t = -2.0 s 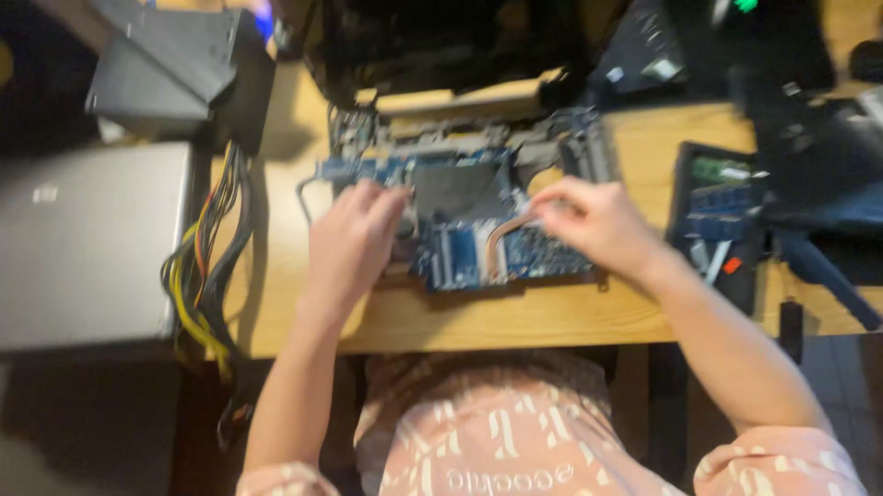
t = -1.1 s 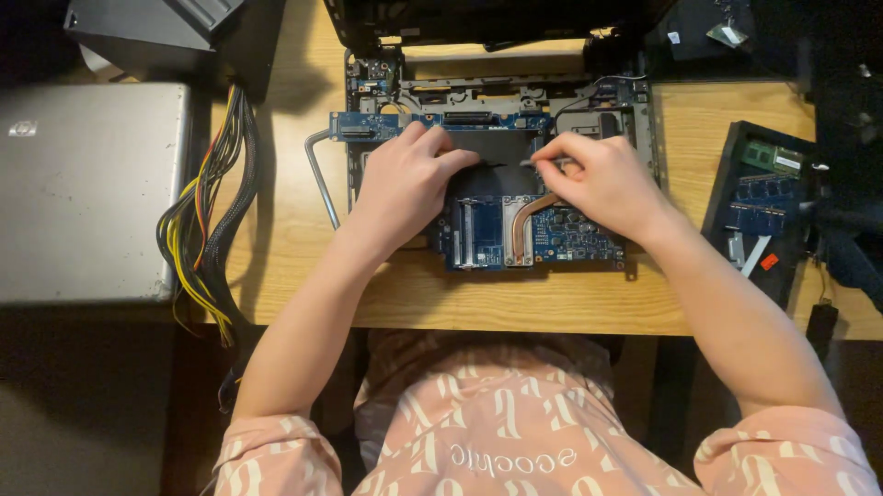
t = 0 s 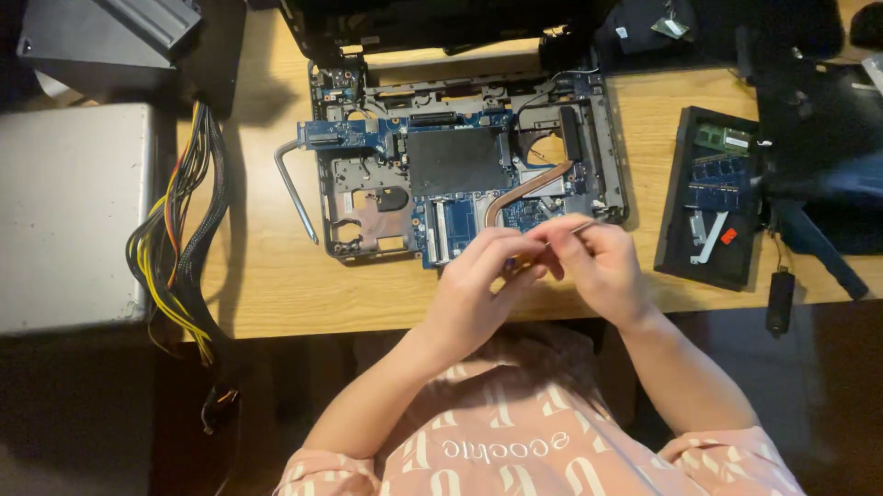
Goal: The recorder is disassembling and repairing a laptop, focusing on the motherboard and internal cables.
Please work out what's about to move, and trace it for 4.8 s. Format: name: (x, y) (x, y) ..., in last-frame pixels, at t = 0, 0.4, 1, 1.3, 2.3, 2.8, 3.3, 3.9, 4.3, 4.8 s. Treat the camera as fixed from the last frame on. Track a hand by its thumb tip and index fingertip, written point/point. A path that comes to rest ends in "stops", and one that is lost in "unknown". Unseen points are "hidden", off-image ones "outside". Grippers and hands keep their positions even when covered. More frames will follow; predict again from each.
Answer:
yellow-handled screwdriver: (541, 248) (660, 175) (629, 177) (644, 189) (643, 206) stops
red-handled screwdriver: hidden hidden hidden hidden hidden hidden hidden outside outside (587, 246)
left hand: (540, 274)/(537, 252) (485, 266)/(494, 246) (478, 266)/(490, 246) (483, 264)/(496, 243) (660, 381)/(696, 366) (608, 359)/(638, 350) outside unknown
right hand: (549, 245)/(529, 243) (666, 111)/(665, 144) (631, 125)/(646, 142) (672, 162)/(671, 149) unknown

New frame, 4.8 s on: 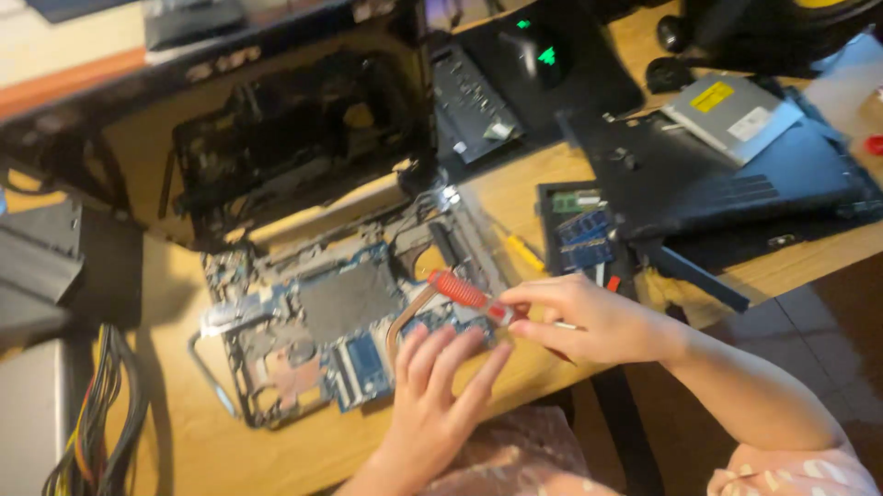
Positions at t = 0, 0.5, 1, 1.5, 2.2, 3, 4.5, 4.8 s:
red-handled screwdriver: (472, 298) (500, 240) (520, 197) (521, 205) (524, 217) (516, 226) stops
large L-shaped hex key: (566, 327) (501, 359) (498, 241) (497, 176) hidden hidden (469, 220) (469, 220)
thin dark hex key: hidden hidden hidden hidden hidden (324, 274) (386, 316) (405, 278)
left hand: (485, 387)/(501, 348) (423, 373)/(419, 343) (508, 281)/(488, 271) (539, 245)/(541, 236) (461, 225)/(458, 207) (332, 291)/(323, 254) (366, 312)/(368, 302) (378, 314)/(376, 294)
right hand: (518, 327)/(498, 305) (477, 358)/(472, 347) (496, 179)/(501, 167) (511, 179)/(511, 167) (498, 159)/(501, 149) (521, 168)/(514, 160) (405, 330)/(397, 310) (412, 304)/(412, 289)

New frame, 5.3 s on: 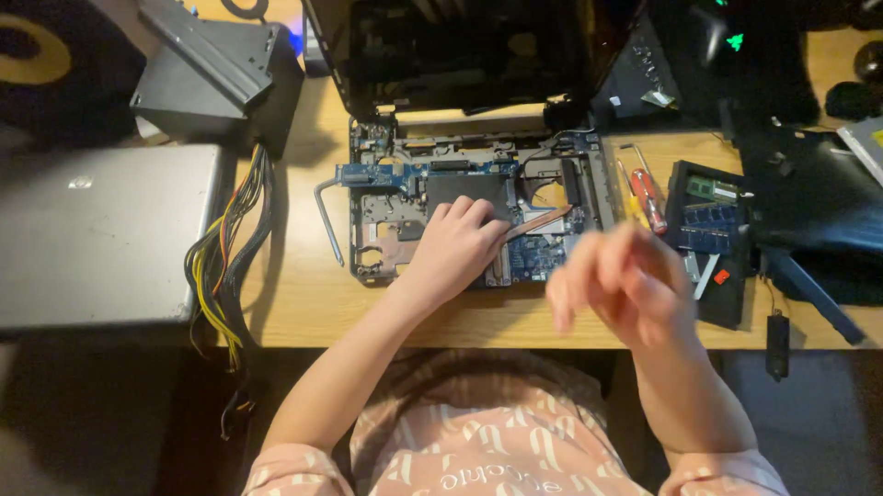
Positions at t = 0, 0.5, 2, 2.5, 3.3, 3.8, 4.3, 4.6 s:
thin dark hex key: hidden hidden (532, 190) (530, 190) (515, 190) (504, 189) (499, 196) (492, 192)
left hand: (504, 241)/(503, 229) (511, 235)/(504, 228) (453, 199)/(467, 172) (452, 199)/(467, 172) (445, 195)/(459, 170) (495, 202)/(504, 174) (498, 207)/(499, 192) (496, 205)/(489, 193)
right hand: (636, 272)/(618, 284) (863, 463)/(828, 481) (539, 190)/(533, 182) (529, 203)/(525, 195) (507, 206)/(515, 197) (503, 208)/(495, 199) (491, 216)/(488, 207) (489, 213)/(499, 199)

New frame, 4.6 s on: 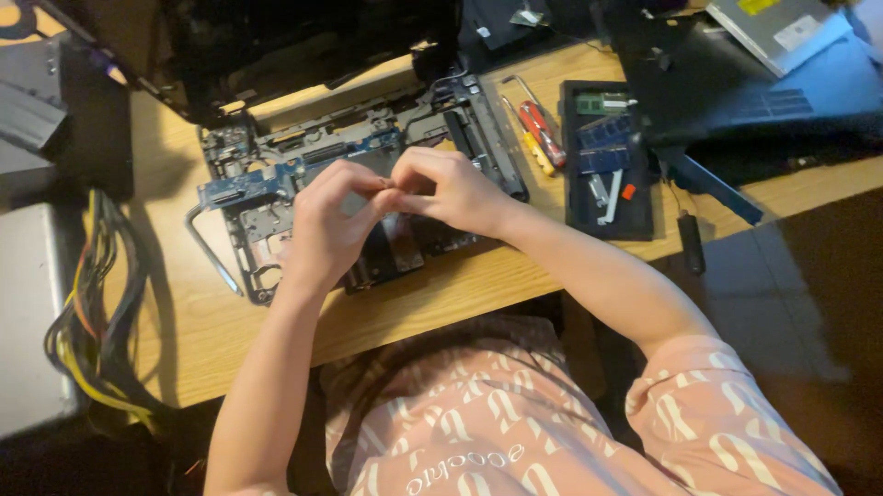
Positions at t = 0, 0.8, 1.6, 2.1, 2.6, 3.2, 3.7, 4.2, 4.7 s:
thin dark hex key: (389, 183) (409, 175) (405, 183) (438, 145) (453, 115) (444, 123) hidden hidden hidden
black tray of screws: (505, 17) (505, 17) (505, 17) (505, 17) (505, 17) (505, 17) (505, 17) outside (524, 21)
small wireless card: (527, 18) (527, 18) (527, 18) (527, 18) (527, 18) (527, 18) (543, 29) (557, 38) (570, 47)
left hand: (396, 197)/(383, 187) (405, 205)/(399, 183) (398, 194)/(388, 171) (405, 218)/(404, 210) (411, 219)/(399, 213) (412, 211)/(401, 204) (403, 197)/(400, 185) (399, 205)/(400, 185) (398, 206)/(402, 184)
right hand: (394, 206)/(402, 187) (424, 198)/(421, 185) (409, 211)/(413, 193) (423, 174)/(413, 163) (434, 160)/(427, 149) (432, 166)/(425, 152) (539, 9)/(542, 7) (482, 46)/outside (542, 91)/outside

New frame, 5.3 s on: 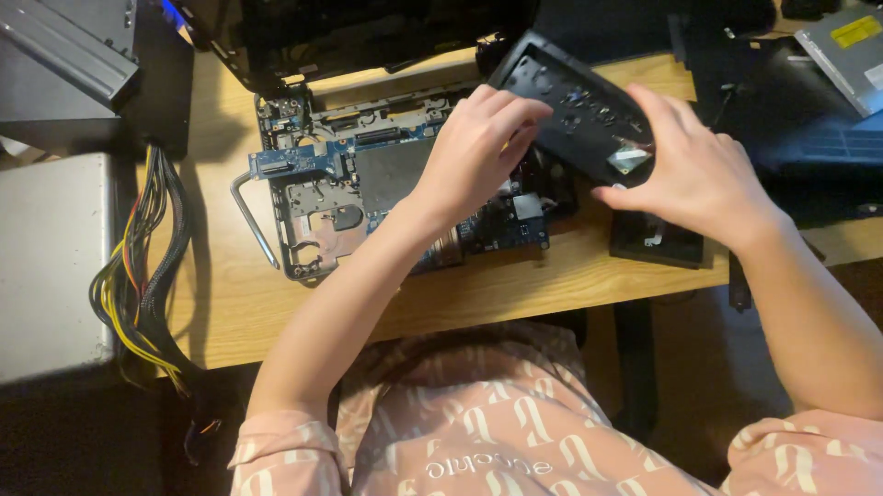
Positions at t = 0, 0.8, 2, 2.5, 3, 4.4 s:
black tray of screws: (579, 113) (523, 160) (343, 194) (104, 238) (101, 281) (11, 251)
small wireless card: (628, 160) (575, 141) hidden hidden hidden hidden
left hand: (531, 133)/(541, 111) (497, 208)/(502, 82) (384, 237)/(329, 128) (234, 261)/(107, 195) (236, 305)/(116, 248) (114, 276)/outside
right hand: (604, 194)/(644, 80) (622, 144)/(611, 82) unknown

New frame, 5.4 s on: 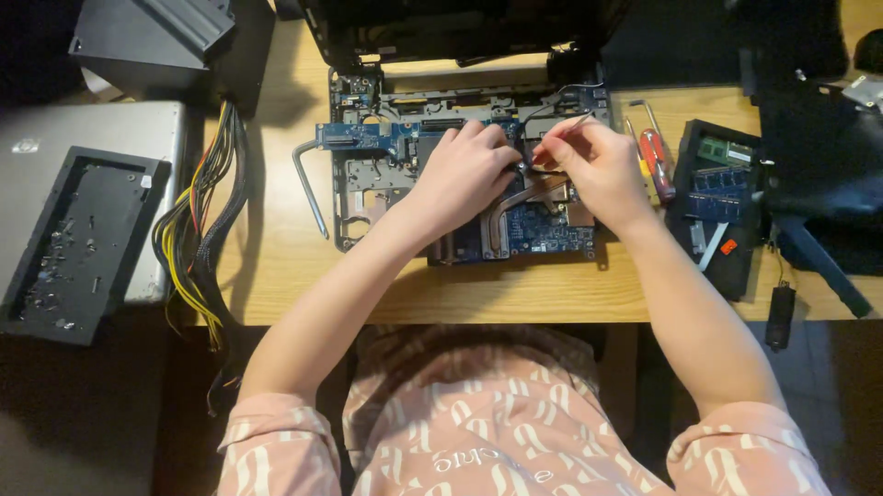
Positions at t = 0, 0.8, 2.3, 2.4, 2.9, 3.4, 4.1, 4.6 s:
thin dark hex key: (573, 128) (524, 132) (514, 144) (509, 145) (495, 174) (495, 146) (489, 168) (484, 156)
left hand: (509, 178)/(511, 161) (477, 177)/(482, 163) (486, 191)/(488, 177) (487, 191)/(489, 176) (487, 193)/(484, 179) (488, 193)/(481, 181) (495, 189)/(481, 177) (483, 188)/(468, 175)
right hand: (550, 141)/(547, 139) (495, 162)/(498, 160) (501, 170)/(495, 170) (496, 173)/(493, 169) (489, 169)/(499, 160) (488, 170)/(480, 152) (481, 171)/(493, 157) (480, 170)/(489, 158)

